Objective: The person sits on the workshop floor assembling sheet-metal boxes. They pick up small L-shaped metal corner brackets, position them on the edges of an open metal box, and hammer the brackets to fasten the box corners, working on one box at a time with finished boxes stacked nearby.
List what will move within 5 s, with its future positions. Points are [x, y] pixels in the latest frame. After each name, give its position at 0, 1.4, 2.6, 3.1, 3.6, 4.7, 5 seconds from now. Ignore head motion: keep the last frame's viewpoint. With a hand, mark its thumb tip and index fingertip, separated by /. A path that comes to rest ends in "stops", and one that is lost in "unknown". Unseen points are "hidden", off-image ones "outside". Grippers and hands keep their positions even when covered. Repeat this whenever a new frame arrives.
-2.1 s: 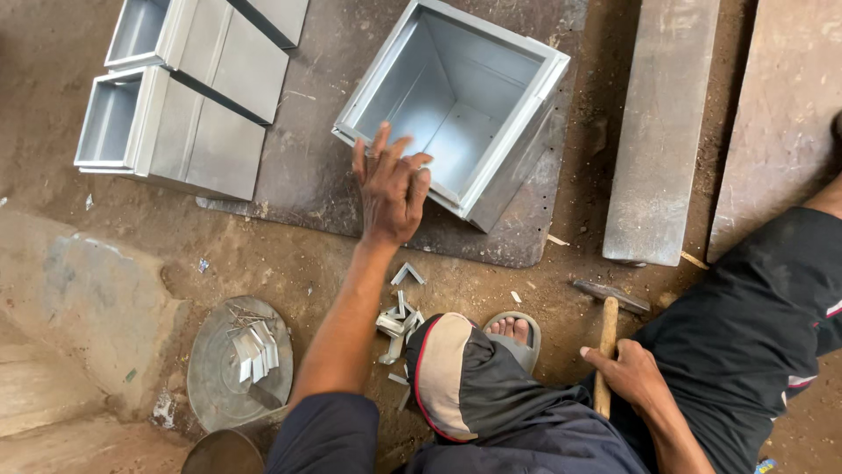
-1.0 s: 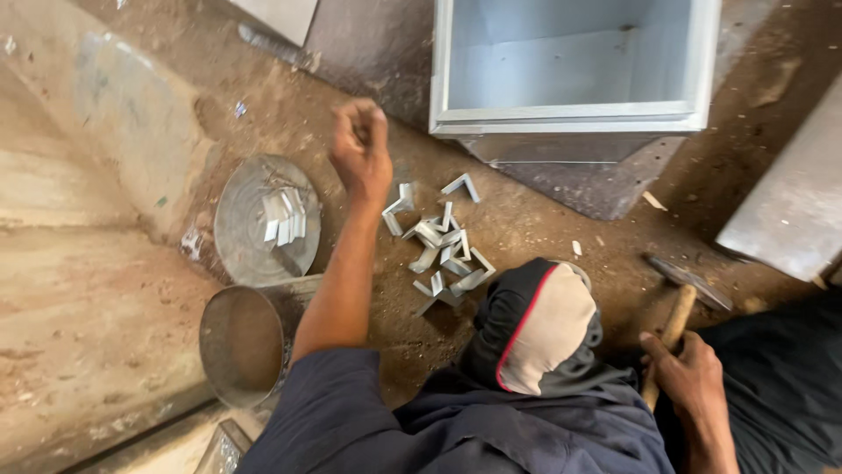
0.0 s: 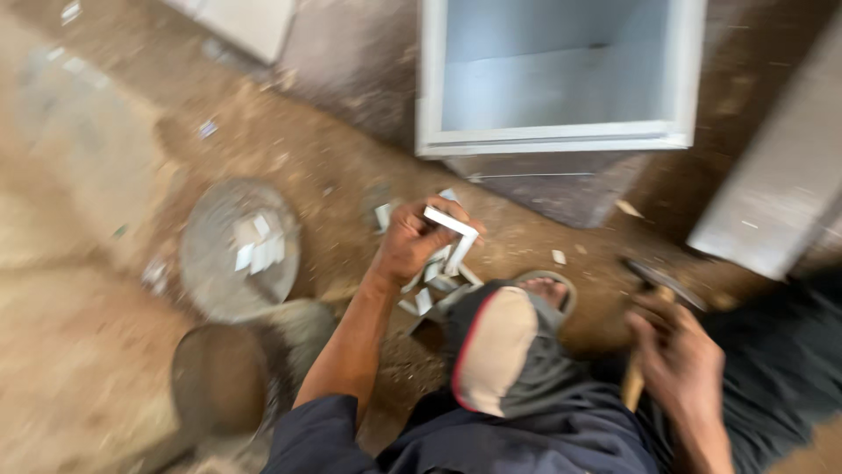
open square sheet-metal box: [559, 82] [559, 82] [559, 82] [559, 82] [594, 0] [581, 24] [589, 14]
wooden-handled hammer: [651, 323] [649, 396] [649, 396] [649, 396] [649, 396] [751, 210] [786, 120]
silver L-shaped corner bracket: [462, 233] [664, 270] [670, 254] [652, 169] [648, 166] [772, 20] [771, 18]
left hand: [457, 232]/[462, 224] [640, 260]/[631, 261] [647, 262]/[640, 255] [609, 210]/[718, 116] [609, 164]/[709, 146] [702, 69]/outside [704, 60]/outside
right hand: [635, 319]/[645, 303] [703, 283]/[657, 270] [676, 266]/[657, 253] [659, 177]/[672, 148] [653, 182]/[655, 161] [709, 216]/[671, 251] [758, 132]/[699, 176]

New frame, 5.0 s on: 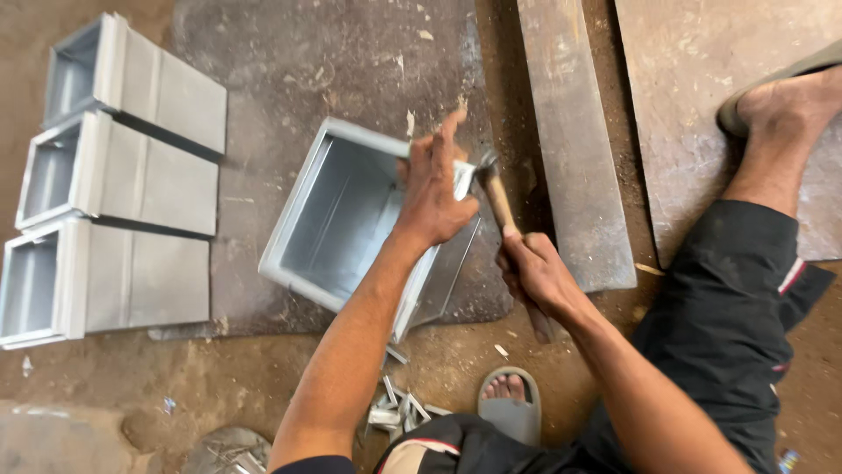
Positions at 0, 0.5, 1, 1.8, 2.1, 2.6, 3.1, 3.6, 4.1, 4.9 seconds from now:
open square sheet-metal box: [366, 224] [361, 232] [359, 235] [381, 224] [414, 255] [428, 265] [471, 311] [468, 180] [513, 167] [517, 183]
wooden-handled hammer: [507, 224] [510, 193] [499, 186] [584, 385] [595, 408] [595, 408] [595, 408] [595, 408] [595, 408] [591, 394]
silver L-shaped corner bracket: [464, 175] [453, 170] [446, 167] [492, 205] hidden hidden hidden hidden hidden hidden
left hand: [464, 196]/[454, 112] [454, 185]/[425, 103] [446, 181]/[417, 108] [483, 226]/[497, 159] [547, 300]/[588, 247] [578, 339]/[634, 282] [464, 257]/[476, 187] [539, 222]/[609, 151] [692, 212]/[680, 148] [705, 183]/[684, 155]
right hand: [528, 216]/[520, 257] [508, 202]/[503, 242] [503, 199]/[499, 234] [574, 374]/[592, 376] [574, 294]/[581, 280] [582, 306]/[597, 303] [579, 337]/[593, 332] [610, 265]/[611, 249] [625, 248]/[629, 237] [580, 416]/[605, 434]

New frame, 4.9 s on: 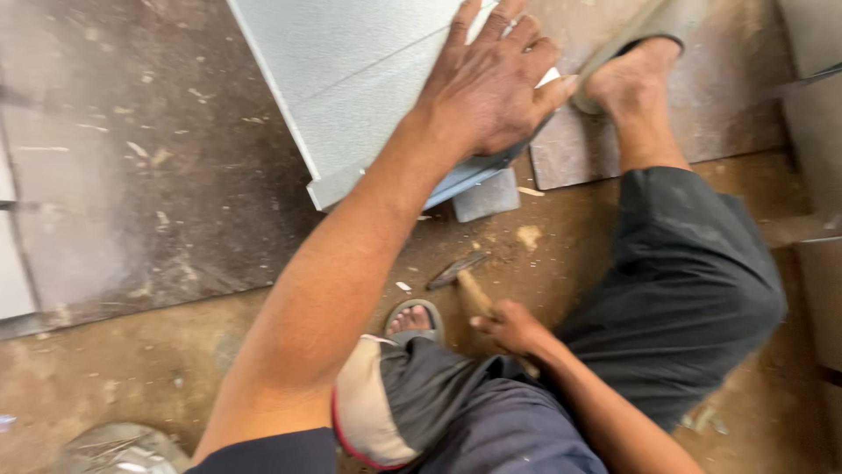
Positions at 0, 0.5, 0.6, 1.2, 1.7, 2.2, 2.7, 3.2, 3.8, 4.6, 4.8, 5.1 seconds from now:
open square sheet-metal box: [395, 92] [398, 102] [396, 98] [399, 99] [396, 98] [398, 101] [394, 98] [398, 104] [398, 107] [396, 109] [396, 124] [399, 106]
wooden-handled hammer: [482, 303] [509, 220] [502, 213] [514, 205] [512, 199] [514, 197] [511, 196] [506, 195] [510, 192] [507, 200] [510, 207] [508, 269]
left hand: [567, 82]/[550, 57] [562, 66]/[545, 63] [562, 66]/[546, 60] [566, 66]/[548, 64] [569, 63]/[553, 57] [569, 62]/[555, 59] [572, 60]/[558, 53] [573, 59]/[559, 57] [578, 50]/[559, 55] [565, 63]/[542, 75] [569, 65]/[547, 73] [570, 63]/[555, 63]
right hand: [474, 325]/[495, 335] [512, 247]/[526, 267] [510, 250]/[527, 267] [526, 229]/[532, 257] [523, 220]/[530, 246] [523, 218]/[528, 246] [521, 222]/[526, 249] [517, 223]/[526, 253] [521, 224]/[527, 252] [519, 231]/[527, 257] [525, 227]/[527, 247] [531, 292]/[534, 332]

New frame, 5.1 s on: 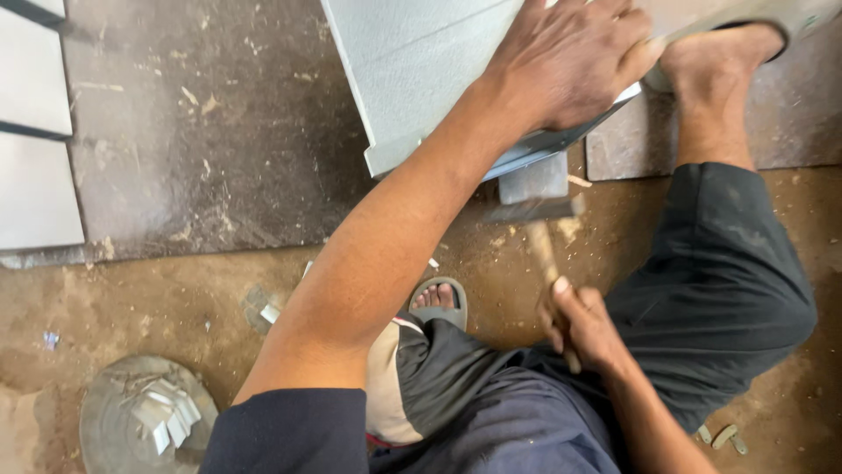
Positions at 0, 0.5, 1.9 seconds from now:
open square sheet-metal box: [458, 74] [466, 13] [554, 39]
wooden-handled hammer: [545, 257] [523, 283] [523, 283]
left hand: [654, 40]/[634, 40] [639, 48]/outside [520, 109]/[563, 30]
right hand: [565, 284]/[562, 324] [590, 128]/[609, 139] [660, 118]/[656, 102]

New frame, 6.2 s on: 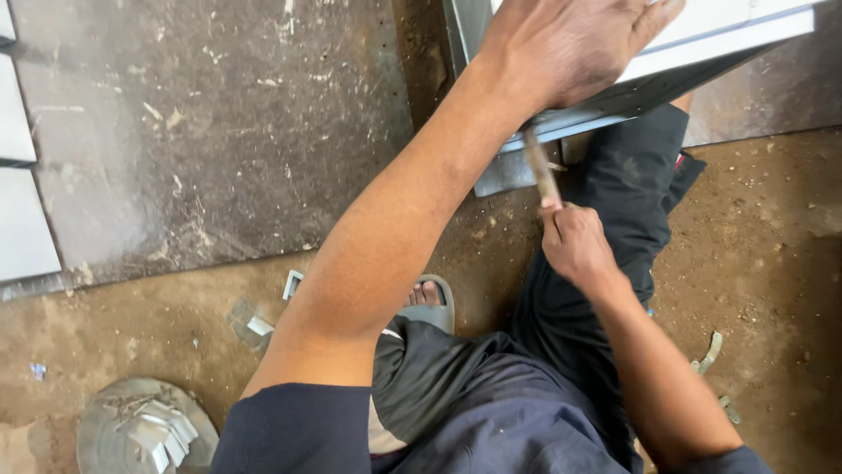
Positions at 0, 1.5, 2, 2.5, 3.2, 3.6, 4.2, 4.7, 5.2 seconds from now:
open square sheet-metal box: [625, 66] [625, 58] [619, 65] [626, 58] outside outside [166, 119] [162, 121] [320, 199]
wooden-handled hammer: [541, 171] [545, 170] [540, 177] [582, 205] [507, 266] [506, 263] [501, 257] [509, 268] [506, 275]
left hand: [666, 4]/outside [652, 12]/outside [666, 6]/outside outside [579, 104]/outside outside [176, 186]/[118, 198] [201, 180]/[199, 209] [271, 234]/[267, 236]
right hand: [548, 198]/[556, 227] [551, 207]/[551, 227] [550, 208]/[553, 232] [568, 232]/[555, 268] [486, 282]/[502, 283] [486, 275]/[501, 274] [485, 273]/[506, 279] [507, 253]/[525, 220] unknown

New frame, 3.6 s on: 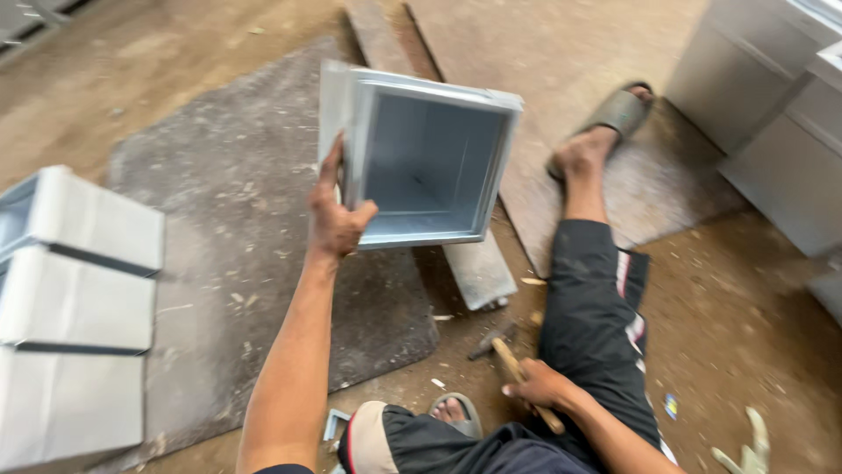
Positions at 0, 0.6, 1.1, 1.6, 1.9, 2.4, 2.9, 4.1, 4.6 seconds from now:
open square sheet-metal box: [418, 158] [255, 296] [256, 291] [352, 333] stops
flat curved brass-coloured metal piece: hidden hidden hidden [746, 457] [746, 457] outside outside [480, 391] [481, 387]
left hand: [366, 205]/[343, 139] [256, 338]/[215, 357] [274, 324]/[270, 347] [317, 362]/[315, 367] [338, 403]/[349, 403] [425, 407]/[427, 408] [444, 389]/[447, 387] [471, 399]/[471, 373] [469, 388]/[474, 366]
right hand: [503, 389]/[518, 387] [506, 391]/[528, 395] [516, 365]/[525, 334] unknown

